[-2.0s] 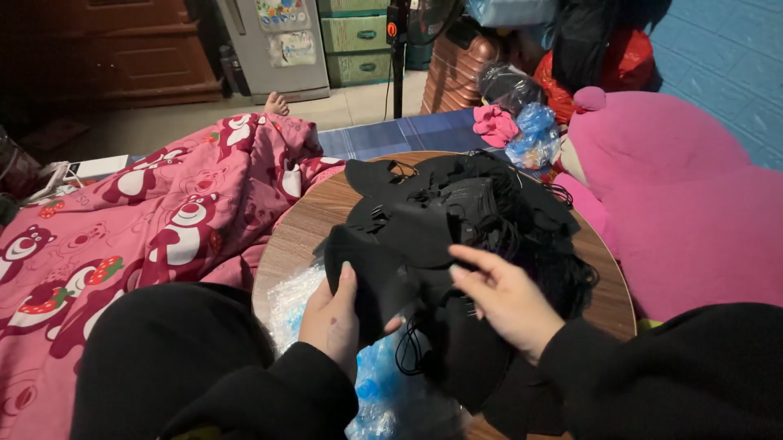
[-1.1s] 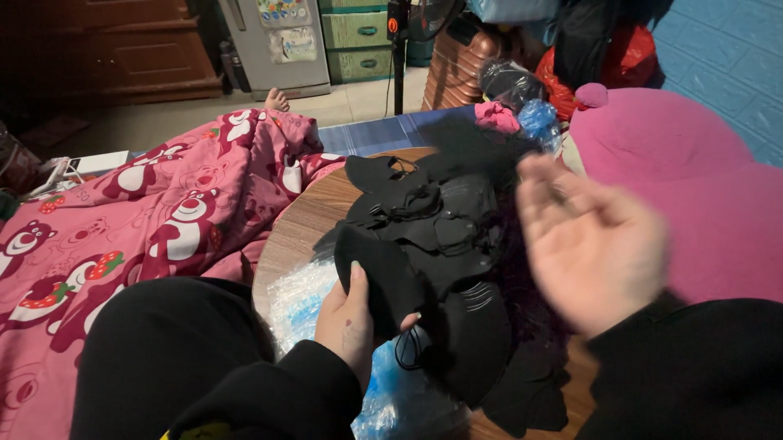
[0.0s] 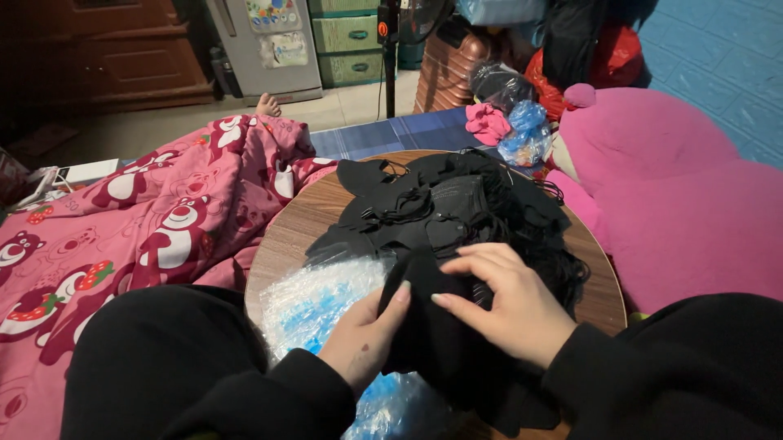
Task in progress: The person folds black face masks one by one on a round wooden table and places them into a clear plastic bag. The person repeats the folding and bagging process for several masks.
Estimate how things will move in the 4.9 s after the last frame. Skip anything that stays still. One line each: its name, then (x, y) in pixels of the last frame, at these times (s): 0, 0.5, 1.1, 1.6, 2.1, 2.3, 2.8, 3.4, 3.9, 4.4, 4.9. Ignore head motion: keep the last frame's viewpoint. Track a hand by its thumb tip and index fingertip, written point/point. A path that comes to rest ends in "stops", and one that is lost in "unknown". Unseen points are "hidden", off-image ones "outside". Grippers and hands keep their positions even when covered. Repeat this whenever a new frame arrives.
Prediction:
stack of black face masks: (418, 315) (396, 302) (430, 313) (430, 317) (431, 316) (434, 320) (374, 276) (363, 280) (372, 281) (377, 282) (384, 295)
black face mask: (448, 312) (440, 280) (442, 311) (440, 315) (439, 316) (440, 319) hidden hidden hidden hidden hidden
black face mask: hidden hidden hidden hidden hidden hidden (469, 350) (469, 350) (469, 351) (525, 284) (462, 270)
left hand: (401, 289)/(423, 305) (389, 272)/(424, 274) (409, 285)/(439, 301) (415, 285)/(441, 307) (414, 296)/(433, 321) (419, 297)/(437, 331) (346, 262)/(381, 283) (341, 264)/(368, 272) (347, 264)/(377, 276) (354, 267)/(383, 285) (378, 267)/(416, 300)
right hand: (446, 302)/(447, 273) (477, 257)/(476, 254) (453, 294)/(444, 276) (451, 292)/(445, 279) (449, 294)/(448, 288) (451, 293)/(446, 284) (477, 285)/(471, 283) (491, 331)/(504, 301) (481, 328)/(493, 310) (539, 230)/(494, 210) (491, 257)/(486, 234)

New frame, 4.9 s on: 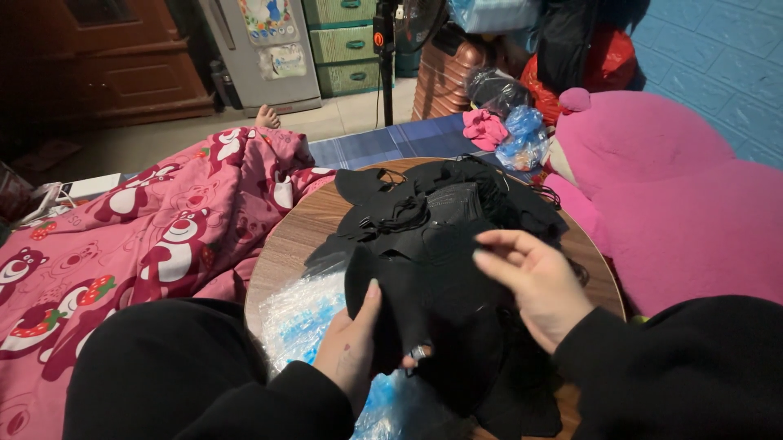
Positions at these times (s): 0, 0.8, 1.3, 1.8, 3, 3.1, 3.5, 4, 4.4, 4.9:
stack of black face masks: (379, 306) (432, 330) (432, 330) (430, 334) (378, 296) stops
black face mask: (455, 279) (439, 328) (438, 330) hidden hidden hidden hidden hidden hidden hidden
black face mask: hidden hidden hidden hidden (468, 361) (468, 361) (468, 361) (468, 357) (442, 273) (469, 228)
left hand: (372, 278)/(411, 309) (419, 303)/(445, 350) (420, 307)/(439, 344) (427, 330)/(434, 357) (348, 274)/(382, 297) (355, 275)/(388, 296) (358, 276)/(390, 302) (354, 276)/(386, 297) (350, 274)/(379, 290) (357, 274)/(391, 300)
right hand: (484, 265)/(479, 242) (444, 299)/(435, 276) (444, 300)/(435, 278) (422, 326)/(408, 287) (485, 343)/(486, 306) (485, 344)/(486, 306) (486, 343)/(484, 307) (484, 333)/(487, 316) (507, 242)/(468, 243) (522, 219)/(514, 215)

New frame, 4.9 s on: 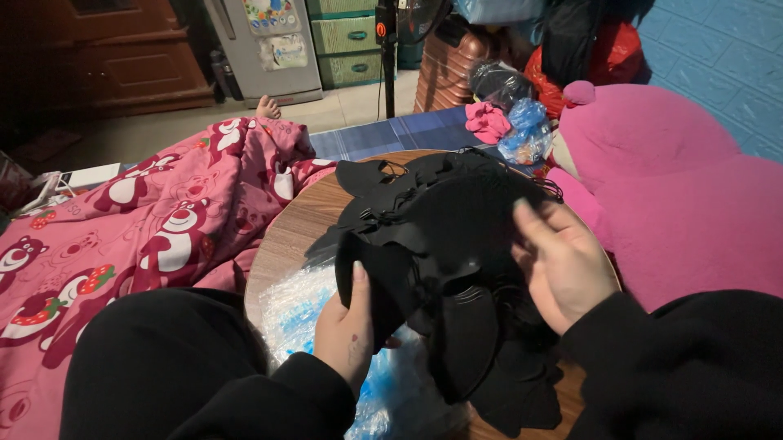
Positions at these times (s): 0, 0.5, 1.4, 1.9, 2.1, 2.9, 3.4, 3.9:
stack of black face masks: (380, 284) (393, 305) (430, 325) (430, 327) (428, 328) (394, 290) (363, 280) (370, 282)
black face mask: (471, 220) (444, 283) (437, 323) (437, 327) hidden hidden hidden hidden
left hand: (357, 265)/(391, 292) (385, 271)/(425, 294) (421, 295)/(444, 330) (418, 295)/(439, 339) (419, 308)/(432, 342) (370, 269)/(399, 305) (341, 263)/(369, 275) (349, 266)/(376, 278)
right hand: (525, 211)/(517, 207) (469, 266)/(468, 245) (438, 292)/(434, 272) (438, 296)/(434, 275) (428, 307)/(433, 241) (459, 296)/(447, 253) (477, 317)/(480, 289) (482, 327)/(488, 299)

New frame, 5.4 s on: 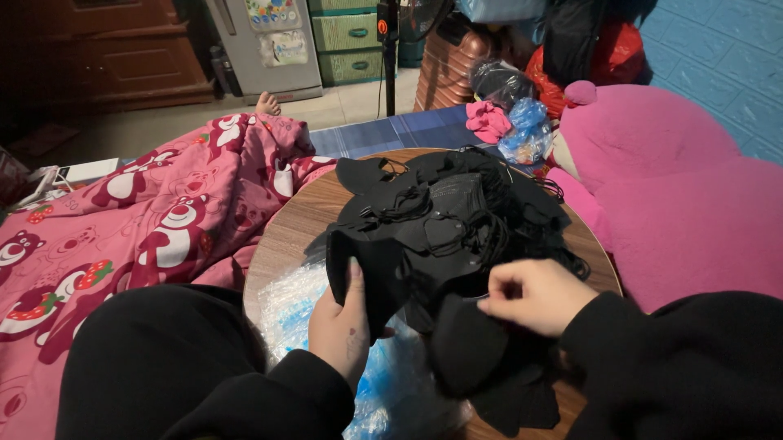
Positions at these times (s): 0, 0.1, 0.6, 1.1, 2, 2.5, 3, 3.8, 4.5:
stack of black face masks: (372, 279) (372, 278) (376, 283) (396, 300) (433, 324) (437, 326) (435, 316) (433, 316) (416, 294)
black face mask: (469, 340) (465, 327) (492, 254) (457, 279) (442, 321) (444, 324) hidden hidden hidden
left hand: (351, 261)/(377, 275) (350, 261)/(377, 273) (355, 265)/(379, 277) (387, 273)/(419, 303) (433, 300)/(449, 316) (428, 302)/(446, 341) (419, 338)/(429, 329) (424, 338)/(424, 337) (399, 284)/(414, 319)
right hand: (489, 309)/(504, 313) (487, 292)/(498, 295) (545, 225)/(538, 217) (484, 268)/(471, 245) (447, 290)/(440, 270) (444, 293)/(435, 273) (419, 304)/(426, 269) (415, 314)/(412, 276) (453, 304)/(448, 273)

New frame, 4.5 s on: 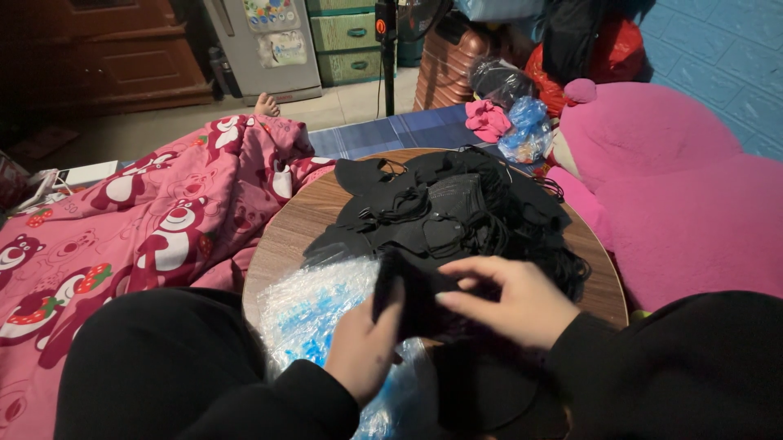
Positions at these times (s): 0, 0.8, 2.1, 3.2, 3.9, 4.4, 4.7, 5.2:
stack of black face masks: (414, 296) (386, 287) (388, 285) (398, 316) (431, 334) (437, 336) (432, 336) (427, 334)
black face mask: (487, 385) (487, 385) (460, 270) (444, 304) (441, 332) (444, 335) hidden hidden
left hand: (396, 286)/(412, 321) (368, 270)/(394, 303) (369, 269)/(395, 295) (399, 272)/(451, 310) (432, 302)/(449, 327) (426, 313)/(443, 353) (439, 324)/(438, 364) (420, 311)/(431, 351)
right hand: (451, 305)/(445, 275) (497, 379)/(506, 345) (503, 260)/(473, 254) (455, 278)/(451, 261) (442, 299)/(437, 283) (441, 296)/(437, 274) (416, 325)/(407, 289) (432, 319)/(426, 269)

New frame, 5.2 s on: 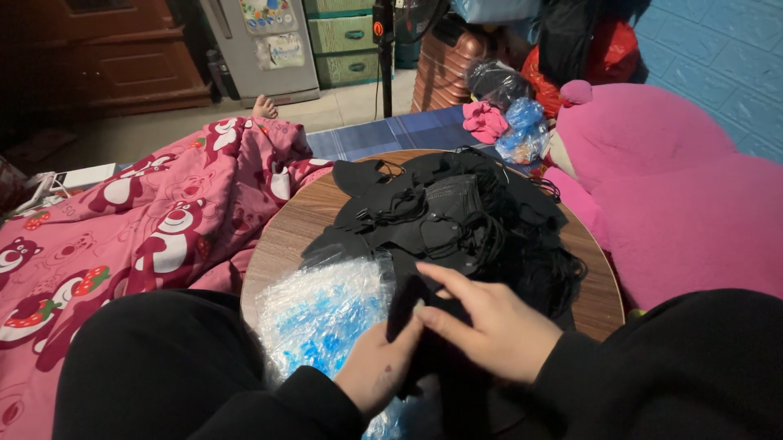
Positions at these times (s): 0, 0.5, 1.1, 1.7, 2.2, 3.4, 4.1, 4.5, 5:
stack of black face masks: (426, 332) (388, 294) (379, 293) (380, 294) (380, 296) (388, 299) (389, 316) (419, 321) (424, 327)
black face mask: hidden (486, 381) (486, 381) (486, 381) (483, 383) (429, 278) (440, 303) (432, 319) (436, 325)
left hand: (418, 310)/(429, 350) (358, 266)/(389, 292) (350, 266)/(382, 283) (350, 270)/(375, 288) (351, 270)/(387, 292) (378, 275)/(407, 301) (376, 268)/(440, 293) (417, 283)/(447, 301) (419, 301)/(440, 334)
right hand: (431, 317)/(424, 268) (468, 301)/(477, 284) (494, 376)/(504, 351) (488, 372)/(491, 336) (487, 371)/(486, 335) (483, 280)/(455, 255) (457, 278)/(451, 254) (439, 298)/(432, 278) (437, 299)/(434, 283)

